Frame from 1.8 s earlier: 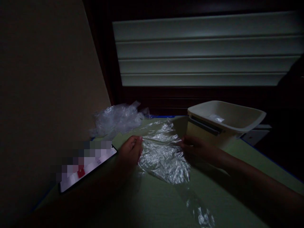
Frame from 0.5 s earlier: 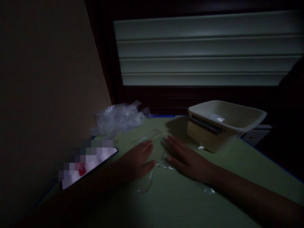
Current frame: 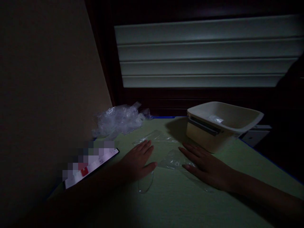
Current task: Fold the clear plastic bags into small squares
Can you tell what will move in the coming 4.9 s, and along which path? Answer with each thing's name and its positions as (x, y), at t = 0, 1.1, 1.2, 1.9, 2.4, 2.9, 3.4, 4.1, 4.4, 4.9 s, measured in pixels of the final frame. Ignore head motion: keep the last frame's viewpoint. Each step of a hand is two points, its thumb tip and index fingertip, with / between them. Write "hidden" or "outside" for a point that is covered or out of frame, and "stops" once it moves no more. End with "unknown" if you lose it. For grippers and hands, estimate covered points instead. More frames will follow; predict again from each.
left hand: (155, 165)/(154, 148) (151, 159)/(153, 147) (150, 159)/(153, 147) (151, 159)/(153, 147) (151, 160)/(153, 147) (153, 163)/(153, 147) (144, 158)/(150, 153) (145, 158)/(150, 157) (141, 164)/(150, 160) (149, 161)/(149, 164)
right hand: (185, 168)/(179, 148) (185, 209)/(168, 172) (197, 224)/(175, 183) (165, 145)/(154, 138) (168, 165)/(167, 147) (180, 163)/(173, 157) (162, 160)/(160, 161) (158, 186)/(160, 193) (159, 167)/(161, 174) (163, 153)/(161, 157)

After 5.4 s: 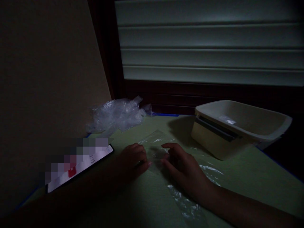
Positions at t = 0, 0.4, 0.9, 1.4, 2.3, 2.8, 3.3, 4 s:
clear plastic glove-shaped bag: (168, 162) (168, 163) (168, 163) (168, 164) (168, 164) (170, 163) (172, 164) (175, 163)
left hand: (149, 163)/(145, 168) (150, 164)/(146, 161) (149, 163)/(145, 167) (150, 164)/(145, 163) (155, 179)/(153, 174) (153, 176)/(156, 167) (152, 175)/(155, 168) (153, 173)/(156, 173)
right hand: (163, 161)/(160, 149) (165, 159)/(161, 145) (165, 160)/(158, 156) (163, 161)/(158, 158) (157, 179)/(155, 155) (158, 185)/(152, 157) (176, 181)/(167, 156) (185, 215)/(178, 217)

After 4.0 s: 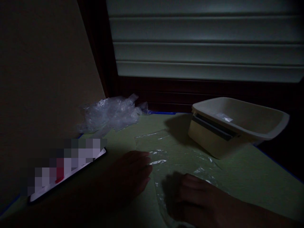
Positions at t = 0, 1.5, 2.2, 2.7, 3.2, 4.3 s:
left hand: (148, 175)/(150, 175) (157, 191)/(154, 194) (156, 197)/(160, 197) (156, 201)/(166, 198) (156, 194)/(155, 198) (157, 192)/(157, 188)
right hand: (180, 222)/(172, 223) (177, 216)/(166, 200) (174, 188)/(172, 188) (177, 180)/(176, 150) (181, 180)/(179, 146) (179, 203)/(174, 197)

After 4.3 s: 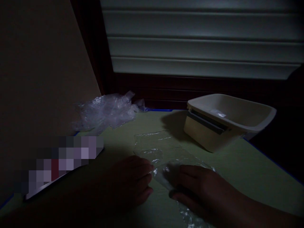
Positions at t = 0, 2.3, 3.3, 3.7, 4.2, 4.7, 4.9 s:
left hand: (153, 184)/(153, 181) (153, 197)/(150, 194) (150, 187)/(147, 195) (153, 190)/(147, 199) (155, 201)/(148, 200) stops
right hand: (174, 194)/(169, 189) (175, 207)/(171, 213) (176, 218)/(162, 199) (170, 209)/(165, 202) (172, 191)/(171, 203) (173, 185)/(173, 191) (172, 182)/(172, 188)

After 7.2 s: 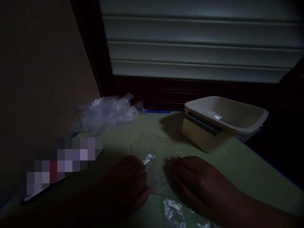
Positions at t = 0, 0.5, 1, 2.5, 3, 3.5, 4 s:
right hand: (176, 178)/(171, 181) (184, 205)/(167, 205) (177, 211)/(174, 219) (172, 205)/(166, 212) (170, 193)/(167, 199) (173, 189)/(172, 181) (172, 181)/(169, 186)

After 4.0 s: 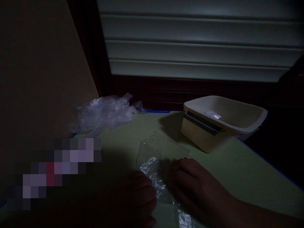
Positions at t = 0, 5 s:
left hand: (154, 217)/(151, 212) (149, 222)/(158, 212)
right hand: (171, 182)/(169, 187) (166, 188)/(167, 191)

